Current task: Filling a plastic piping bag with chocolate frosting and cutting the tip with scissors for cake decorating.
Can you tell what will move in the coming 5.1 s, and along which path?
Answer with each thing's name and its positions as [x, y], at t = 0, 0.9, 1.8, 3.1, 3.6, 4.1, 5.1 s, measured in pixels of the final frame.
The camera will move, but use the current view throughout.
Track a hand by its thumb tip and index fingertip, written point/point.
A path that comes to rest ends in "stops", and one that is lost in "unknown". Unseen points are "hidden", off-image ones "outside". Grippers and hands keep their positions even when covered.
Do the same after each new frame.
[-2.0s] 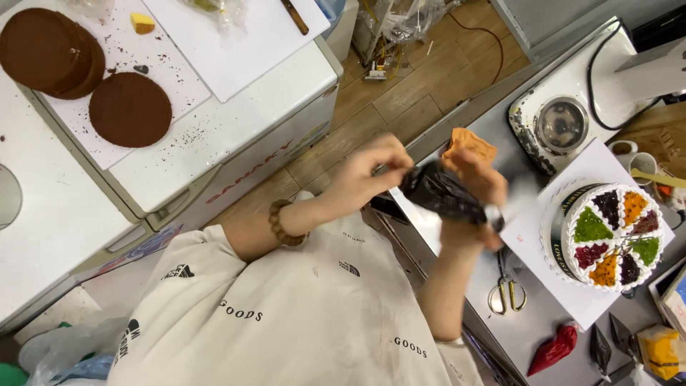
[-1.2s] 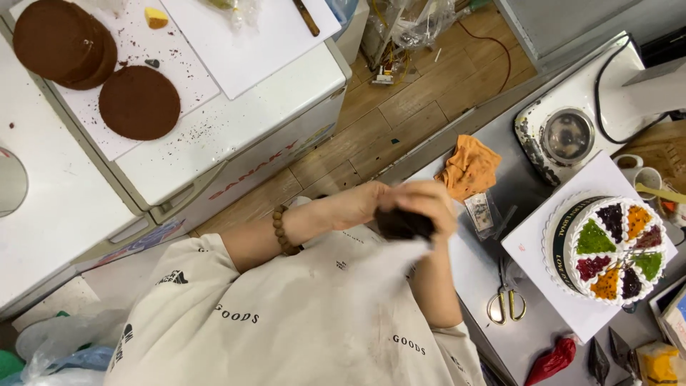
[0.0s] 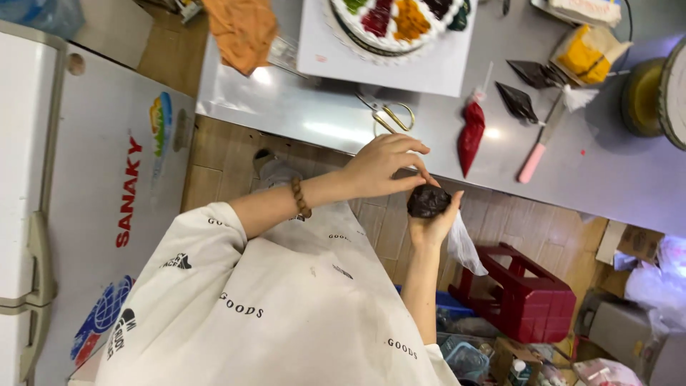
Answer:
large chocolate frosting piping bag: [429, 202] [459, 132] [443, 124] [671, 287] outside hidden hidden
red piping bag: [471, 134] [471, 134] [455, 142] [645, 302] outside hidden hidden
pair of small dark piping bags: [523, 93] [523, 93] [509, 113] outside hidden hidden hidden
left hand: [420, 187]/[418, 171] [464, 150]/[460, 137] [463, 146]/[457, 145] [667, 317]/[657, 307] outside unknown
right hand: [463, 193]/[431, 175] [475, 156]/[465, 141] [501, 119]/[518, 108] outside [490, 317]/[483, 310] [523, 242]/[513, 236] [426, 290]/[421, 286]

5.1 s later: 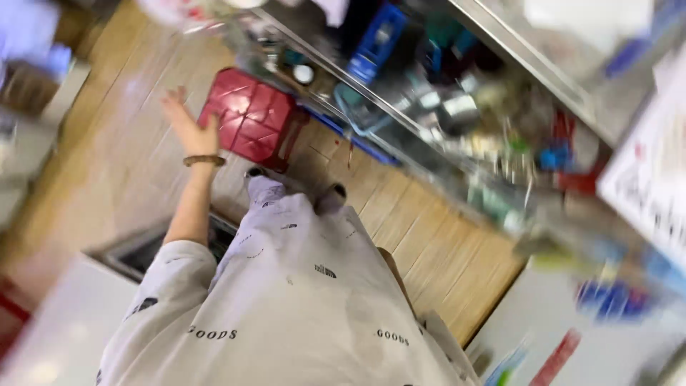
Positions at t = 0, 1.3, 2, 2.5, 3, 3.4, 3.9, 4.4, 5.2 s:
left hand: [217, 114]/[179, 88] outside outside outside outside outside outside outside outside
right hand: [391, 258]/[390, 256] outside unknown

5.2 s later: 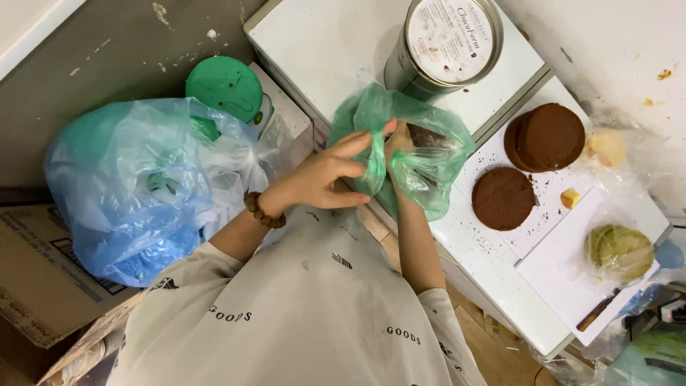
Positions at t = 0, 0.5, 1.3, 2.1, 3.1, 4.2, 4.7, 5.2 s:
green plastic bag with dark contents: [407, 145] [415, 146] [408, 129] outside [673, 209] stops
metal tin with white lid: [445, 45] [445, 45] [445, 45] [445, 45] [445, 45] [368, 155] [282, 334] [189, 385]
left hand: [367, 200]/[349, 188] [363, 198]/[346, 181] [438, 173]/[451, 155] outside [365, 22]/outside [322, 168]/[330, 154] [274, 369]/[278, 346] outside/[187, 382]
right hand: [371, 136]/[401, 115] [381, 141]/[408, 118] [413, 222]/[449, 196] outside [633, 192]/[623, 167] [400, 157]/[377, 152] [291, 293]/[287, 300] [184, 362]/[183, 370]

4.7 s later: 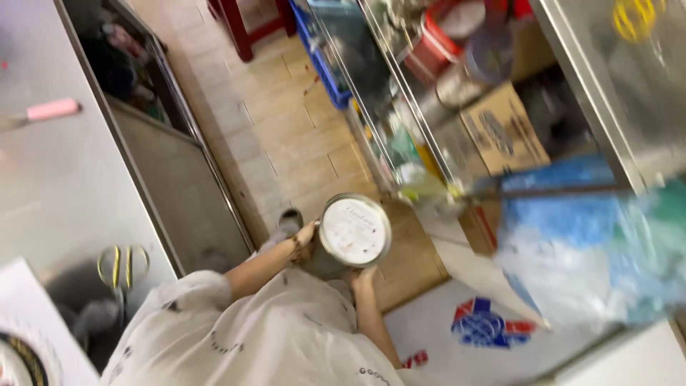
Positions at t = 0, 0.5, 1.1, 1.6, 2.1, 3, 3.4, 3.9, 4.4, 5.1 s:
metal tin with white lid: [353, 232] [326, 125] [366, 68] hidden hidden hidden hidden hidden hidden hidden
left hand: [321, 212]/[335, 219] [294, 103]/[312, 111] [331, 42]/[350, 56] [337, 52]/[355, 72] [284, 113]/[285, 132] [431, 344]/[423, 342] outside outside outside outside
right hand: [379, 248]/[368, 238] [352, 129]/[338, 121] [384, 88]/[376, 77] [372, 93]/[371, 90] [312, 257]/[310, 257] outside/[292, 384] outside outside outside [105, 203]/[104, 210]

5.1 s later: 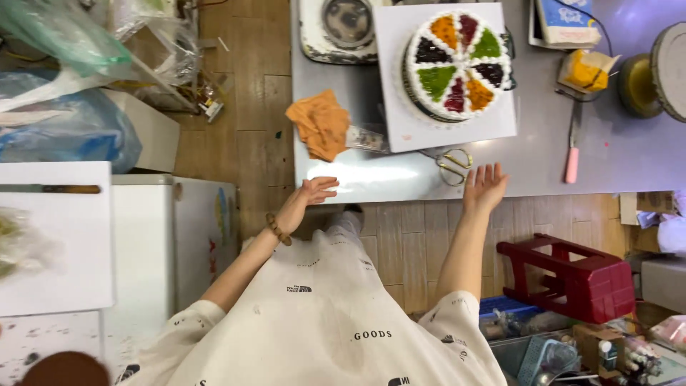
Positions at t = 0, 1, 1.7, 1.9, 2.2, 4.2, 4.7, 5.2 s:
fruit-topped cake on white board: [459, 64] [458, 44] [460, 95] [457, 95] [428, 101] hidden hidden hidden
left hand: [305, 180]/[333, 179] [366, 115]/[381, 115] [396, 156]/[400, 133] [409, 170]/[406, 139] [403, 200]/[385, 164] unknown
right hand: [509, 177]/[495, 163] [510, 139]/[489, 129] [527, 147]/[506, 131] [524, 143]/[502, 126] [510, 132]/[482, 112] unknown

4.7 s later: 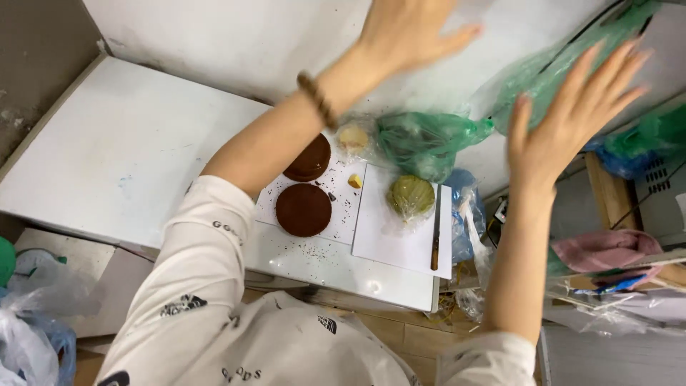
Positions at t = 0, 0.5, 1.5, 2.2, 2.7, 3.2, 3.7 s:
empty white square cake board: hidden hidden hidden [180, 367] outside outside hidden
right hand: [524, 97]/[592, 54] [308, 281]/[297, 276] unknown

